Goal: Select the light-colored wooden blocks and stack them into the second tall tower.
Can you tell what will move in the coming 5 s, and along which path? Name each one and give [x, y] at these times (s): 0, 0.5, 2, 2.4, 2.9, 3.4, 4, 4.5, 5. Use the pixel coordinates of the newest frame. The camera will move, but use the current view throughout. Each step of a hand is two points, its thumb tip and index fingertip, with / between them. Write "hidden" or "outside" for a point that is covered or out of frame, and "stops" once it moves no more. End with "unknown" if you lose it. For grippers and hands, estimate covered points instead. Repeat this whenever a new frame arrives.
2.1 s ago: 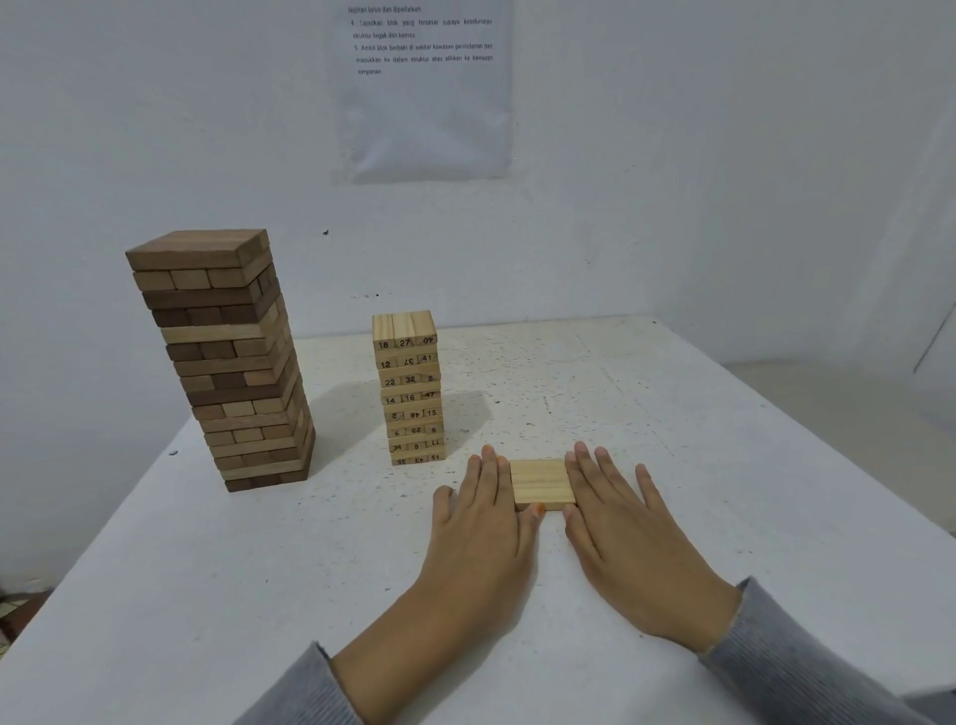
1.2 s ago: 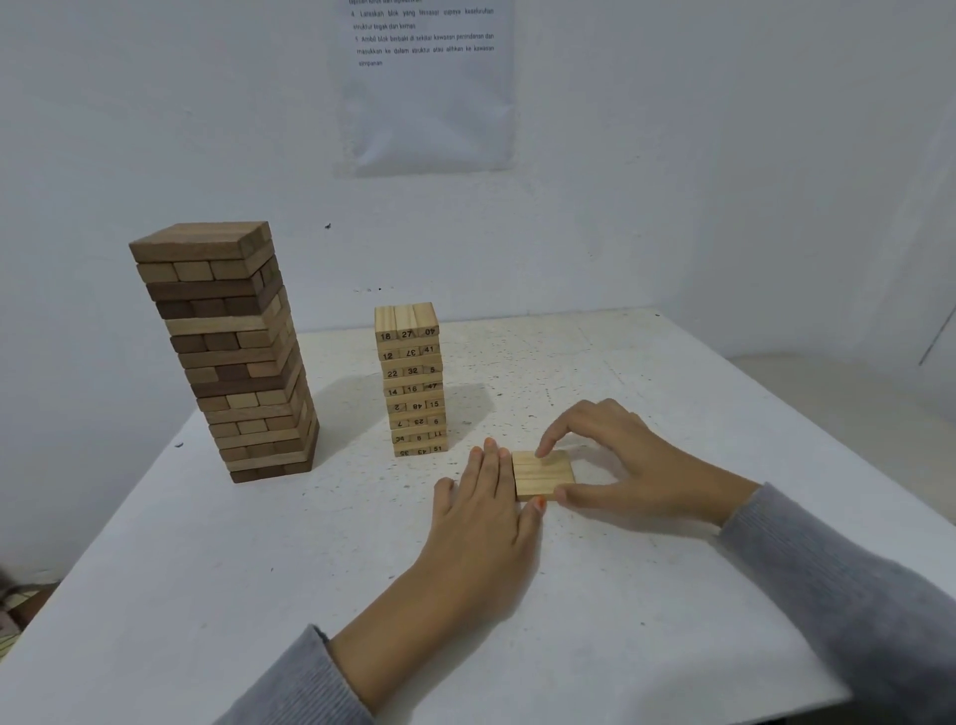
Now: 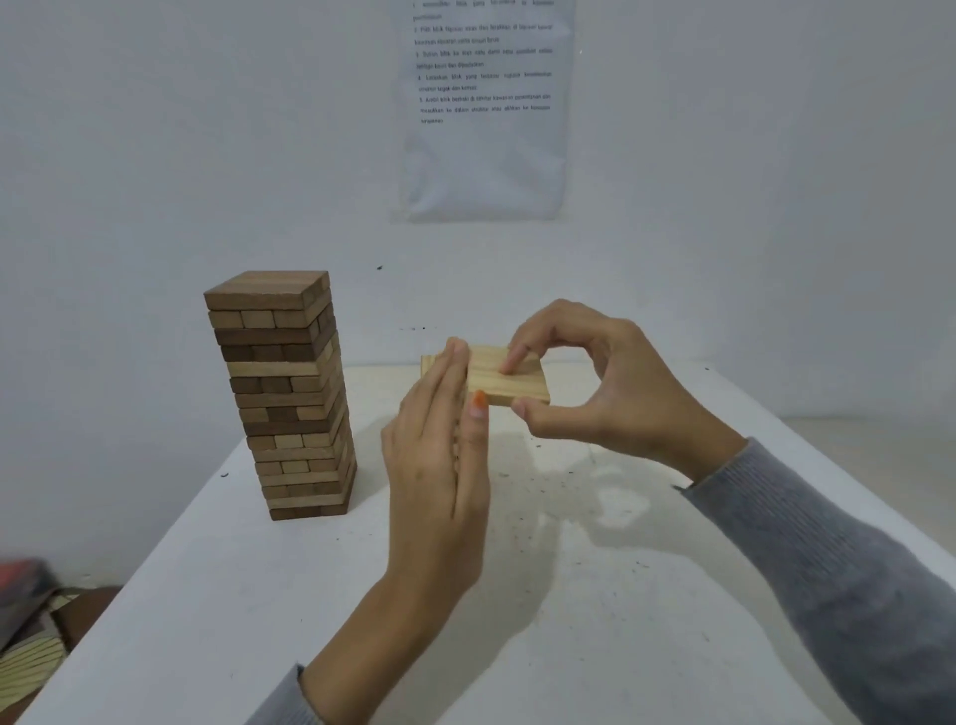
flat row of three light wooden blocks: [506, 375] [458, 350] [449, 363] stops
left hand: [471, 398]/[468, 338] [424, 360]/[432, 330] [413, 335]/[457, 341] [419, 336]/[458, 344] [424, 348]/[414, 323] [463, 376]/[406, 323] [446, 371]/[406, 329] [428, 362]/[406, 331] [417, 352]/[408, 325]
right hand: [514, 406]/[508, 372] [457, 374]/[457, 344] [475, 321]/[450, 342] [472, 316]/[450, 338] [496, 335]/[461, 335] [501, 325]/[460, 325] [487, 336]/[458, 326] [476, 323]/[461, 328] [476, 315]/[465, 324]

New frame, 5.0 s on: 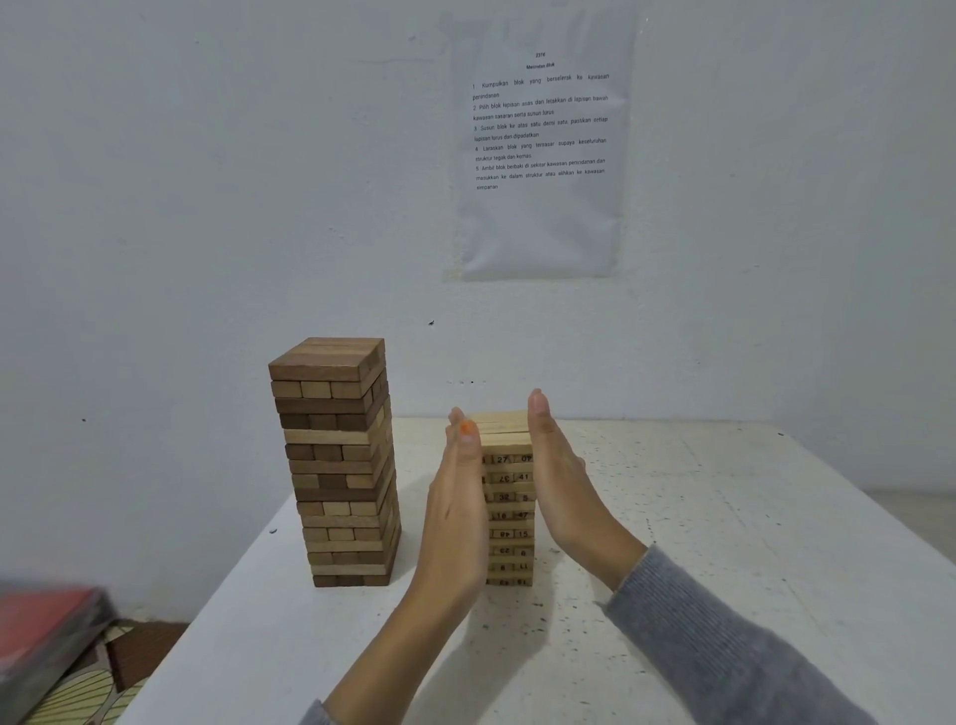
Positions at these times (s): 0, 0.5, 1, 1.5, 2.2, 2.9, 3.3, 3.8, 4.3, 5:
left hand: [469, 427]/[460, 392] [472, 433]/[459, 397] [481, 427]/[463, 397] [466, 528]/[467, 488] [507, 580]/[500, 534] [513, 568]/[502, 518] [509, 570]/[503, 520] [497, 579]/[502, 534] [497, 576]/[496, 530] [509, 574]/[515, 530]
right hand: [531, 389]/[516, 388] [550, 390]/[528, 387] [548, 387]/[522, 390] [578, 499]/[556, 484] [513, 571]/[512, 533] [506, 564]/[522, 501] [505, 565]/[516, 511] [511, 571]/[514, 521] [509, 570]/[512, 522] [520, 565]/[522, 516]

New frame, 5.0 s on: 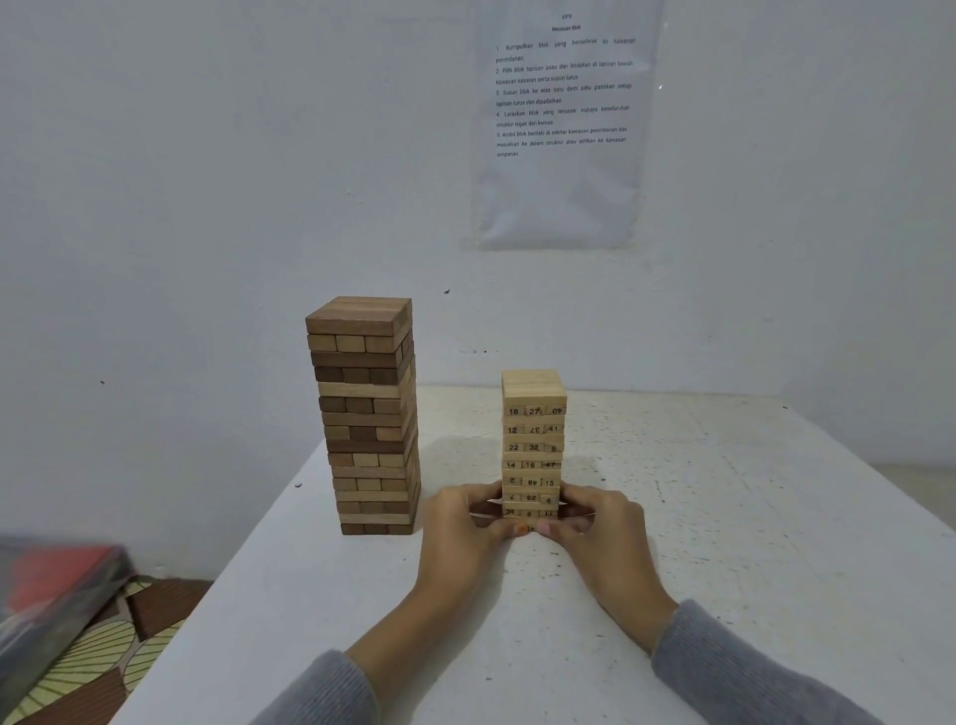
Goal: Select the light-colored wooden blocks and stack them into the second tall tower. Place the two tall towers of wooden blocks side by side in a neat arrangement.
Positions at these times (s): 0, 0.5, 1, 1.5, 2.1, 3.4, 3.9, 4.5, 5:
flat row of three light wooden blocks: [533, 387] [607, 359] [643, 327] stops
light numbered wooden block tower: [532, 463] [603, 424] [638, 382] stops
tall dark brown wooden block tower: [367, 417] [367, 417] [367, 417] [367, 417] [367, 417] [382, 414] [380, 416] [400, 409] [479, 386]
left hand: [528, 523]/[534, 484] [595, 481]/[611, 450] [630, 423]/[638, 401] [634, 414]/[632, 390] [596, 455]/[608, 423] [381, 534]/[369, 481] [378, 528]/[376, 489] [396, 514]/[395, 480] [475, 471]/[474, 440]
right hand: [536, 518]/[538, 474] [604, 476]/[603, 443] [639, 429]/[636, 405] [642, 418]/[643, 395] [623, 469]/[620, 443] [386, 517]/[404, 473] [384, 515]/[403, 471] [403, 508]/[415, 469] [481, 471]/[487, 441]

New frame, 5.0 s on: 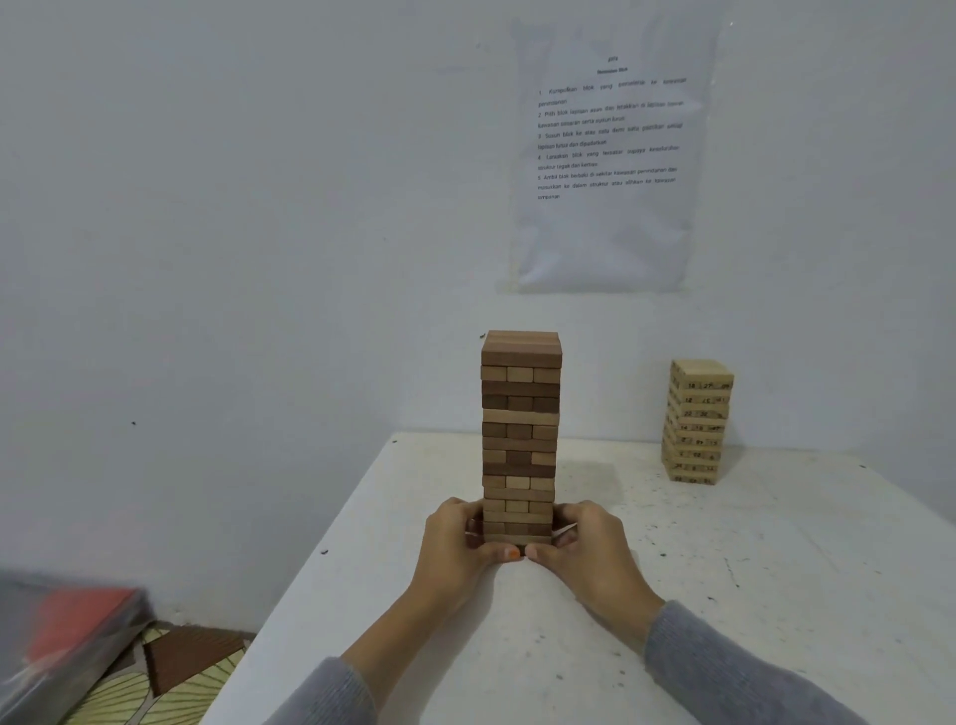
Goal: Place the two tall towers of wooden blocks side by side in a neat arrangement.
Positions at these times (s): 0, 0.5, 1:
tall dark brown wooden block tower: [520, 442] [597, 414] [615, 402]
left hand: [519, 541]/[517, 506] [600, 493]/[598, 465] [610, 481]/[607, 456]
right hand: [525, 541]/[529, 504] [599, 498]/[604, 471] [627, 474]/[624, 452]

